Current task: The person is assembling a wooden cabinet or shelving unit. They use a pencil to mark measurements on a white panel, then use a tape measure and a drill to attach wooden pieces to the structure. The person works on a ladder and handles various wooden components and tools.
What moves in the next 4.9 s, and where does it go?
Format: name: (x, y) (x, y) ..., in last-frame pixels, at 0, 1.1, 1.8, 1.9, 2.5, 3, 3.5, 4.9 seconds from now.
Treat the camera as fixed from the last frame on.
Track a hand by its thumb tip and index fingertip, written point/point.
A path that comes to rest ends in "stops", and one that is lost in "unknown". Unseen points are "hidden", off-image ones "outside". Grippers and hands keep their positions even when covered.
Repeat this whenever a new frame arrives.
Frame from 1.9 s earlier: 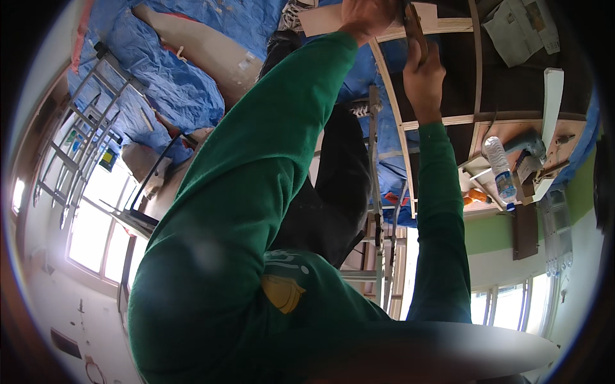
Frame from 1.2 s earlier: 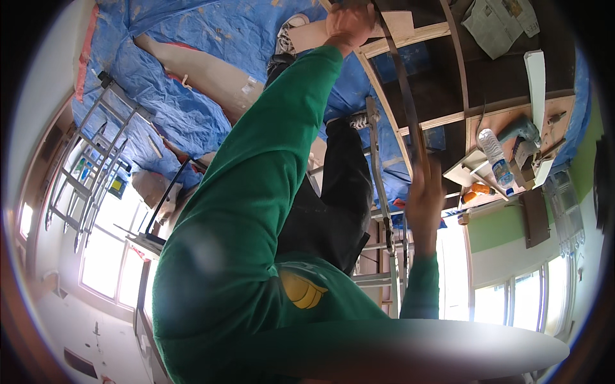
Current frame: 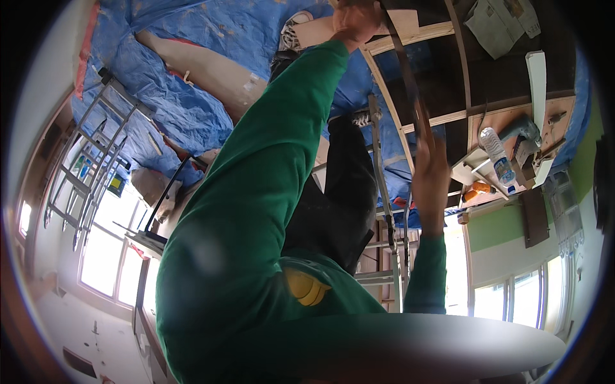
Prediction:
hand saw with wooden handle: (404, 65) outside (399, 82) (393, 62) (394, 78) (379, 34) (371, 1) (386, 67)
shorter plywood strip: (325, 29) (303, 1) (303, 4) (300, 5) (302, 4) (305, 5) (299, 6) (295, 5)
left hand: (377, 6)/(367, 1) outside outside outside outside outside outside outside
right hand: (420, 143)/(425, 130) (356, 20)/(372, 23) (424, 196)/(429, 178) (415, 156)/(422, 135) (416, 181)/(419, 162) (395, 106)/(404, 98) (376, 26)/(387, 26) (403, 151)/(412, 135)

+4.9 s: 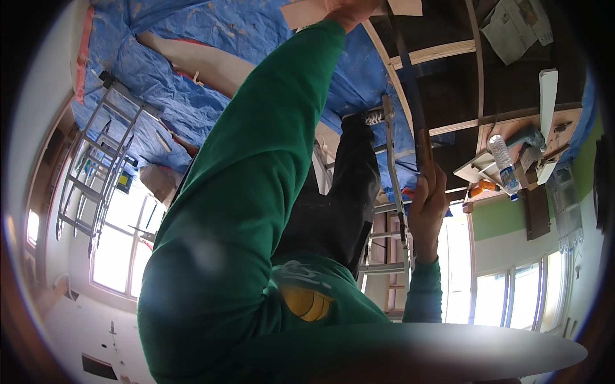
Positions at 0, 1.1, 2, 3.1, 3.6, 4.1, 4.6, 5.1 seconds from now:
hand saw with wooden handle: (412, 91) (490, 168) (509, 141) (527, 130) stops
shorter plywood strip: (317, 11) (284, 59) (312, 146) (386, 192) (420, 241) (410, 248) (432, 232) (433, 286)
left hand: outside (321, 4)/(300, 8) (339, 81)/(331, 113) (429, 178)/(424, 164) (418, 249)/(417, 231) (417, 254)/(414, 236) (443, 239)/(447, 224) (445, 292)/(447, 282)
right hand: (423, 176)/(432, 159) (437, 203)/(452, 201) (490, 144)/(501, 151) (382, 209)/(382, 197) (413, 249)/(417, 237) (402, 257)/(406, 248) (400, 326)/(406, 324) (366, 313)/(358, 308)

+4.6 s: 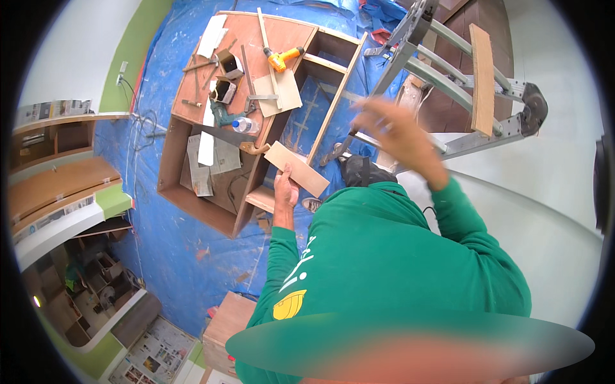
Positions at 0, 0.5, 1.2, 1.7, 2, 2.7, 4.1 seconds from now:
shorter plywood strip: (297, 169) (294, 161) (287, 140) (356, 166) (379, 180) (321, 160) (245, 178)
longer curved plywood strip: (483, 79) (496, 62) (295, 135) (364, 166) (388, 181) (330, 157) (248, 170)
left hand: (288, 164)/(288, 157) (278, 158)/(281, 147) (291, 165)/(292, 140) (352, 164)/(359, 146) (381, 177)/(386, 158) (318, 154)/(318, 134) (245, 190)/(257, 164)
right hand: (362, 126)/(358, 108) (482, 75)/(496, 79) (319, 174)/(318, 147) (365, 202)/(364, 182) (386, 217)/(381, 193) (340, 184)/(330, 163) (290, 185)/(287, 172)

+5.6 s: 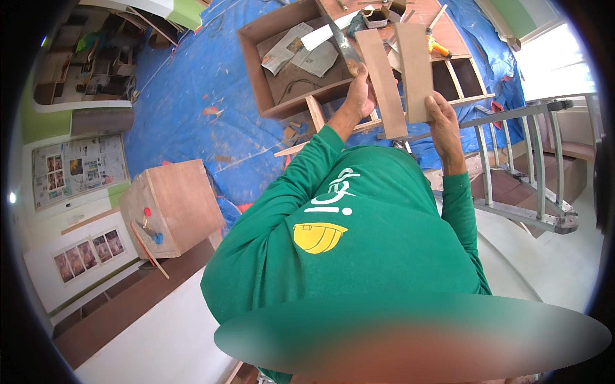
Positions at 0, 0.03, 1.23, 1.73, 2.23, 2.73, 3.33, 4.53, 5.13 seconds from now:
shorter plywood strip: (415, 72) (412, 73) (392, 80) (392, 73) (378, 54) (365, 51) (380, 68) (417, 83) (421, 83)
longer curved plywood strip: (383, 83) (384, 82) (384, 73) (384, 69) (377, 60) (364, 55) (377, 68) (415, 87) (420, 88)
left hand: (359, 61)/(387, 65) (359, 60)/(387, 63) (375, 55)/(391, 57) (376, 50)/(390, 49) (364, 49)/(382, 48) (353, 51)/(373, 49) (375, 54)/(385, 54) (378, 111)/(377, 90) (374, 98)/(376, 87)
right hand: (428, 95)/(417, 92) (428, 95)/(417, 92) (388, 91)/(399, 89) (385, 86)/(404, 83) (378, 87)/(399, 72) (372, 93)/(390, 71) (373, 92)/(390, 77) (439, 80)/(431, 77) (449, 86)/(439, 79)

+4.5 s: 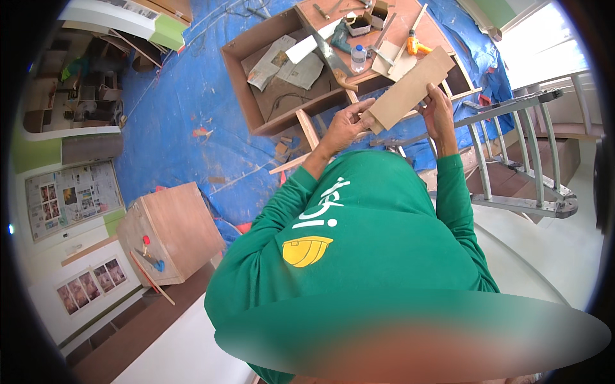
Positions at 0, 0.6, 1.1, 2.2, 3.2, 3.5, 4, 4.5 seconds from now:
longer curved plywood strip: (408, 94) (415, 95) (419, 94) (419, 90) (415, 82) (414, 91) (414, 92) (410, 99)
left hand: (374, 121)/(371, 100) (370, 110)/(371, 98) (370, 108)/(371, 97) (367, 102)/(367, 91) (411, 111)/(399, 68) (406, 112)/(399, 75) (408, 115)/(399, 80) (408, 103)/(389, 74)
right hand: (432, 85)/(423, 82) (444, 90)/(432, 83) (445, 90)/(433, 85) (443, 90)/(430, 83) (424, 91)/(418, 81) (424, 99)/(420, 90) stops

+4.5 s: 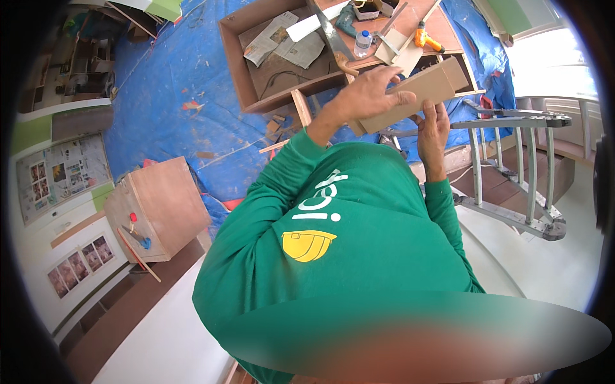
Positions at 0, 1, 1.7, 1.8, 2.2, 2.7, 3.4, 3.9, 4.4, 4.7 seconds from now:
shorter plywood strip: (413, 98) (357, 95) (364, 84) (362, 83) (364, 84) (366, 101) (331, 135) (358, 123) (352, 129) (358, 111)
longer curved plywood strip: (415, 100) (357, 98) (369, 78) (367, 77) (372, 76) (369, 101) (333, 136) (361, 123) (355, 130) (361, 111)
left hand: (414, 104)/(396, 69) (352, 81)/(354, 79) (337, 109)/(314, 80) (336, 111)/(313, 81) (328, 116)/(301, 86) (348, 101)/(337, 87) (337, 127)/(328, 119) (360, 116)/(353, 112) (356, 117)/(345, 108) (362, 90)/(358, 90)
right hand: (430, 99)/(422, 91) (374, 85)/(366, 85) (391, 76)/(382, 76) (388, 75)/(380, 76) (390, 75)/(382, 75) (376, 98)/(370, 98) (414, 88)/(417, 90) (399, 125)/(402, 128) (410, 86)/(413, 89) (416, 41)/(418, 44)

